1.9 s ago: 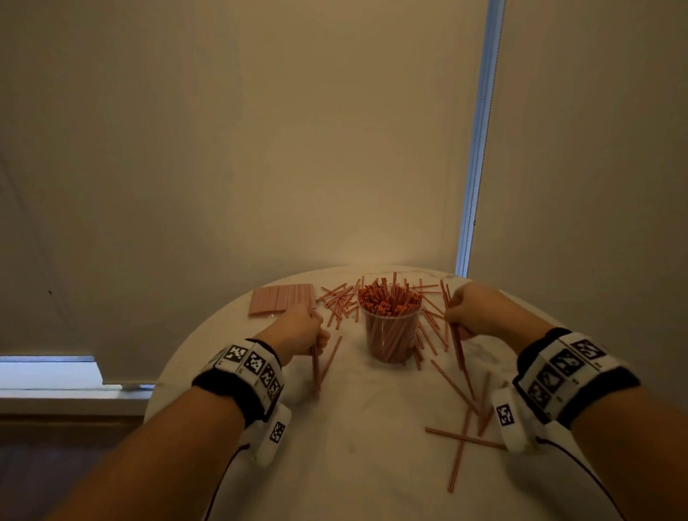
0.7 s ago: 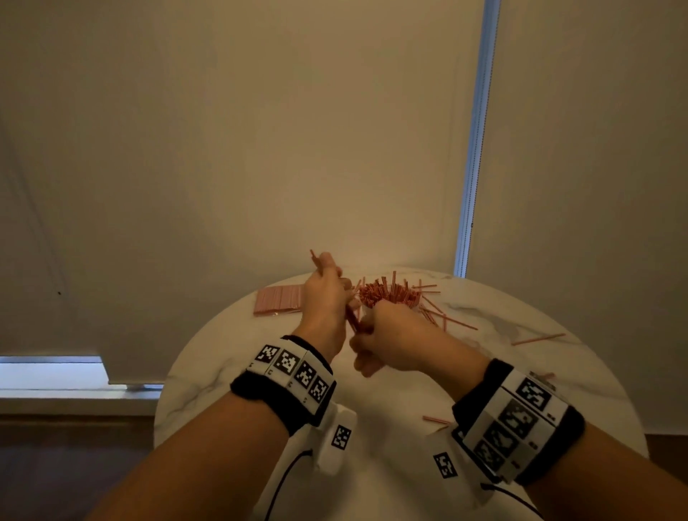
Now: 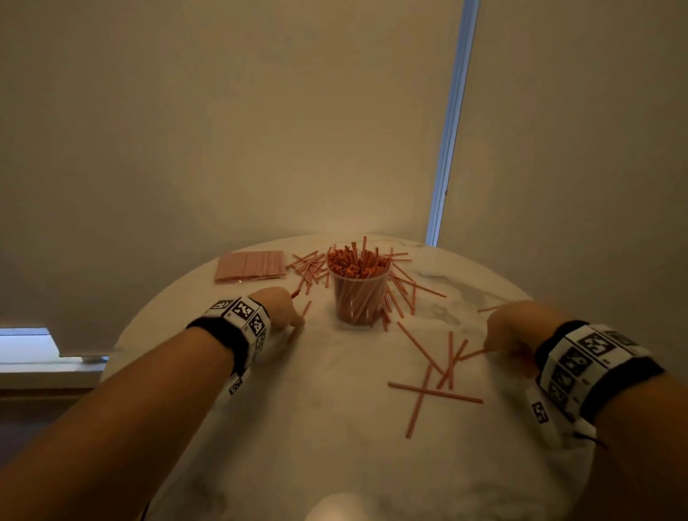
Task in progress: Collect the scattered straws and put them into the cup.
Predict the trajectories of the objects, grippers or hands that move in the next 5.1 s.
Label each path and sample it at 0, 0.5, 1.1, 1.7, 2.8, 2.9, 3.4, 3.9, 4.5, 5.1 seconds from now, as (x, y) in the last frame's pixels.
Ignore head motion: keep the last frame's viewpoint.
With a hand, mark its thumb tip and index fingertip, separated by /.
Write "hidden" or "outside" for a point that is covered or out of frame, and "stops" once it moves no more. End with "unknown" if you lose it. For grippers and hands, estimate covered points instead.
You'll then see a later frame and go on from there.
bunch of red straws: (288, 300) (310, 319) (414, 341) (429, 366) (367, 322) (362, 324) (366, 317) (370, 226) (311, 200) (374, 219)
bunch of red straws: (446, 358) (445, 355) (471, 383) (498, 383) hidden hidden hidden hidden hidden hidden
left hand: (306, 321)/(280, 320) (303, 335)/(296, 336) (434, 379)/(401, 368) (419, 384)/(409, 376) (384, 311)/(385, 324) (373, 314)/(376, 323) (386, 299)/(389, 315) (372, 209)/(387, 232) (300, 175)/(317, 186) (351, 224)/(336, 221)
right hand: (492, 341)/(503, 347) (429, 337)/(438, 336) (444, 366)/(455, 362) (471, 367)/(475, 353) (382, 329)/(384, 337) (401, 333)/(408, 337) (465, 372)/(469, 367) (384, 199)/(384, 195) (331, 216)/(335, 228) (383, 217)/(384, 225)

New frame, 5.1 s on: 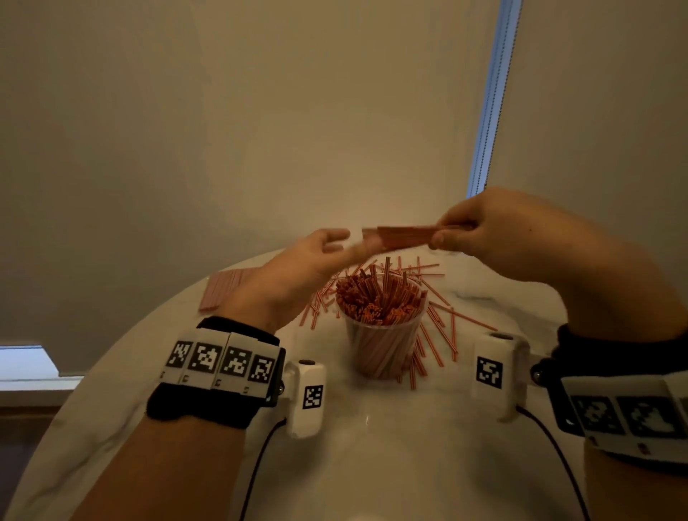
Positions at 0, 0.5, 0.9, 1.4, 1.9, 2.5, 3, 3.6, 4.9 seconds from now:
bunch of red straws: (411, 236) (386, 295) (388, 292) (367, 276) (367, 289) (371, 293) hidden hidden hidden
bunch of red straws: hidden hidden hidden hidden hidden hidden hidden (434, 327) (456, 352)
left hand: (376, 246)/(353, 234) (387, 332)/(366, 276) (388, 330)/(366, 274) (386, 328)/(366, 278) (390, 327)/(367, 278) (390, 330)/(393, 285) (393, 329)/(385, 295) (323, 247)/(306, 266) (305, 324)/(303, 330)
right hand: (425, 232)/(426, 245) (407, 266)/(398, 277) (389, 265)/(405, 261) (357, 251)/(353, 245) (368, 274)/(361, 273) (350, 276)/(348, 271) (365, 256)/(360, 254) (455, 279)/(468, 294) (443, 329)/(452, 329)

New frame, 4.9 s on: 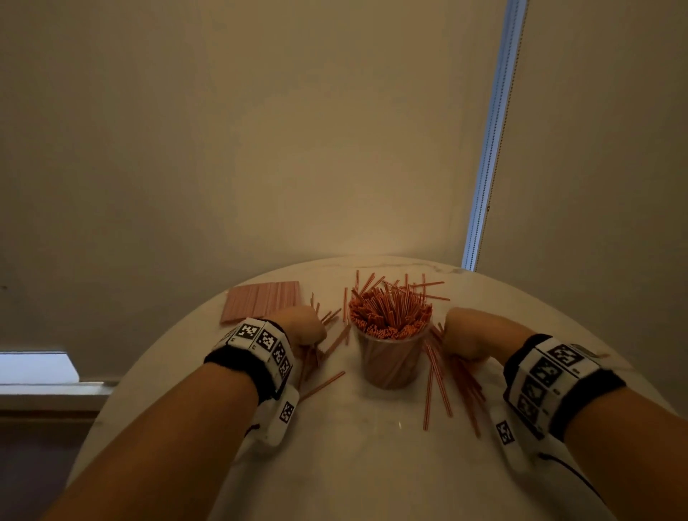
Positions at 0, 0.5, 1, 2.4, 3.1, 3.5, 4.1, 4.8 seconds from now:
bunch of red straws: (314, 342) (303, 315) (373, 260) (281, 273) (311, 264) (340, 345) (377, 319) (418, 236)
bunch of red straws: (457, 367) (467, 307) hidden hidden hidden hidden hidden hidden
left hand: (317, 338)/(315, 344) (312, 300)/(313, 311) (397, 219)/(403, 257) (266, 234)/(293, 252) (320, 253)/(339, 262) (388, 307)/(384, 329) (379, 302)/(364, 298) (351, 237)/(355, 262)
right hand: (445, 346)/(454, 346) (461, 298)/(460, 309) (382, 280)/(379, 261) (331, 383)/(343, 362) (337, 352)/(333, 329) (347, 259)/(344, 287) (376, 273)/(404, 302) (417, 195)/(443, 233)

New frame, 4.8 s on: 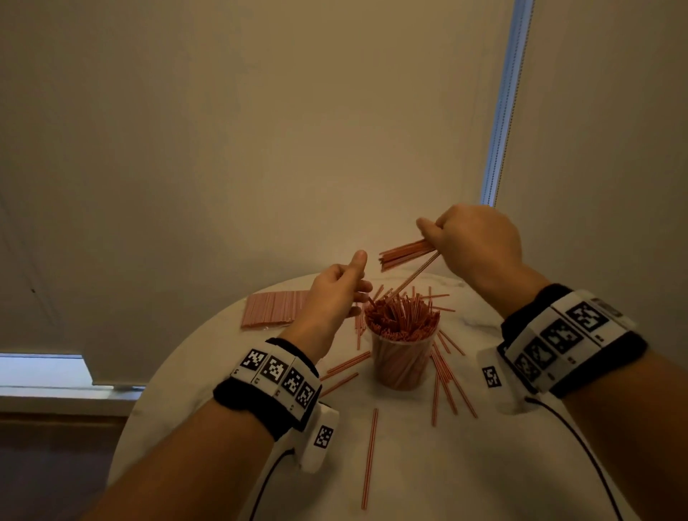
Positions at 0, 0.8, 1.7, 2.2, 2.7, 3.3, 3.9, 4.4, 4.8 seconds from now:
bunch of red straws: (419, 250) (408, 306) hidden hidden hidden hidden hidden hidden hidden
bunch of red straws: hidden hidden hidden hidden hidden (335, 381) (378, 422) (355, 371) (383, 312)
bunch of red straws: (446, 381) (446, 381) (446, 381) (446, 381) (453, 387) (469, 416) (492, 425) (446, 385) hidden
left hand: (362, 250)/(364, 272) (416, 342)/(383, 302) (375, 338)/(348, 336) (351, 379)/(338, 360) (348, 355)/(346, 349) (333, 389)/(326, 400) (366, 429)/(358, 430) (367, 342)/(382, 369) (389, 275)/(405, 290)
right hand: (418, 216)/(441, 248) (402, 290)/(411, 287) (401, 284)/(404, 273) (449, 321)/(459, 329) (446, 379)/(448, 368) (464, 419)/(456, 383) (476, 404)/(484, 410) (430, 367)/(422, 364) (389, 308)/(381, 309)

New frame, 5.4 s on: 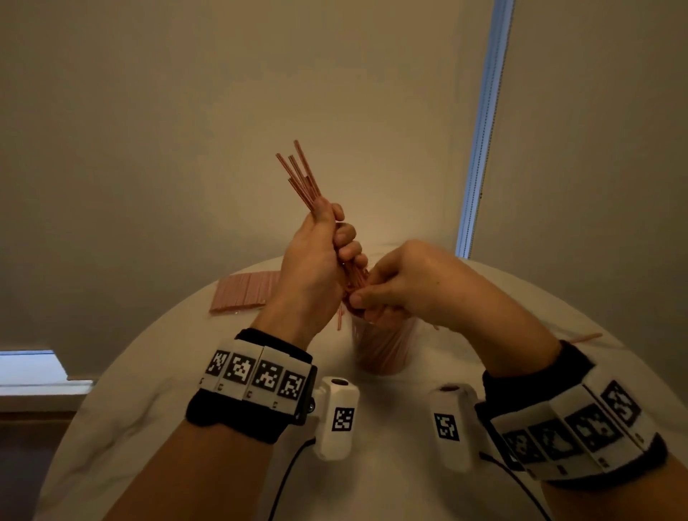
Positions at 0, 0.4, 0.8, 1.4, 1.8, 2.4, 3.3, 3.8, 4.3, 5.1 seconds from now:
bunch of red straws: (326, 223) (380, 261) (376, 254) (386, 232) (393, 288) hidden hidden hidden hidden hidden
single red straw: (585, 338) (585, 338) (585, 338) (585, 338) (585, 338) (585, 338) (513, 363) (446, 332) hidden hidden
left hand: (319, 197)/(343, 217) (415, 245)/(403, 274) (418, 264)/(406, 238) (416, 257)/(396, 208) (397, 328)/(367, 254) (386, 335)/(365, 276) (394, 326)/(356, 261) (337, 277)/(323, 294) (368, 290)/(340, 295) (319, 332)/(309, 324)
right hand: (349, 298)/(363, 301) (395, 195)/(378, 181) (371, 233)/(370, 225) (376, 227)/(375, 207) (386, 263)/(384, 269) (360, 279)/(349, 288) (536, 353)/(545, 359) (462, 322)/(459, 320) (382, 286)/(412, 295) (434, 348)/(440, 338)

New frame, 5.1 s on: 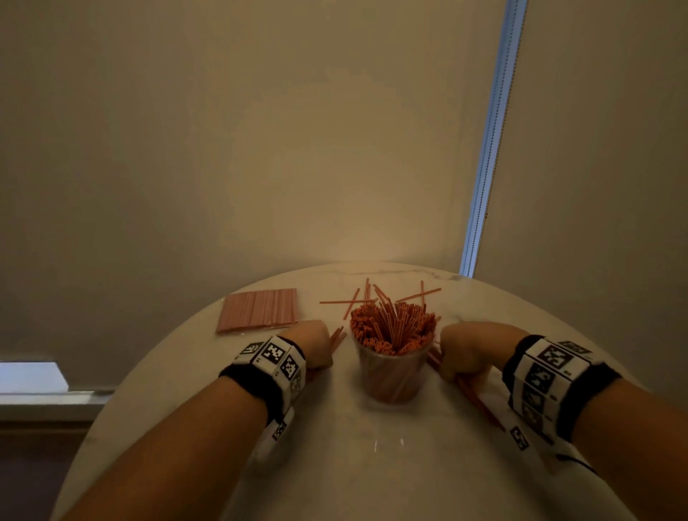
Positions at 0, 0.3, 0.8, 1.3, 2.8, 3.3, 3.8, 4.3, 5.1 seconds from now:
bunch of red straws: (326, 348) (294, 367) (292, 347) (344, 279) (324, 322) (300, 294) (271, 315) (265, 395) (263, 347)
bunch of red straws: (462, 381) (472, 397) (488, 361) (442, 327) hidden hidden hidden hidden hidden
single red straw: hidden hidden hidden hidden (397, 472) (397, 472) (395, 468) (410, 473) (458, 399)
left hand: (326, 358)/(316, 349) (301, 363)/(299, 376) (302, 312)/(314, 332) (399, 233)/(372, 246) (321, 257)/(340, 287) (292, 233)/(303, 264) (295, 335)/(294, 325) (252, 427)/(251, 419) (283, 346)/(282, 357)
right hand: (443, 377)/(449, 366) (458, 396)/(474, 390) (477, 350)/(481, 357) (427, 316)/(422, 321) (357, 284)/(359, 271) (337, 387)/(340, 392) (387, 444)/(408, 447) (420, 455)/(427, 462) (451, 392)/(461, 373)

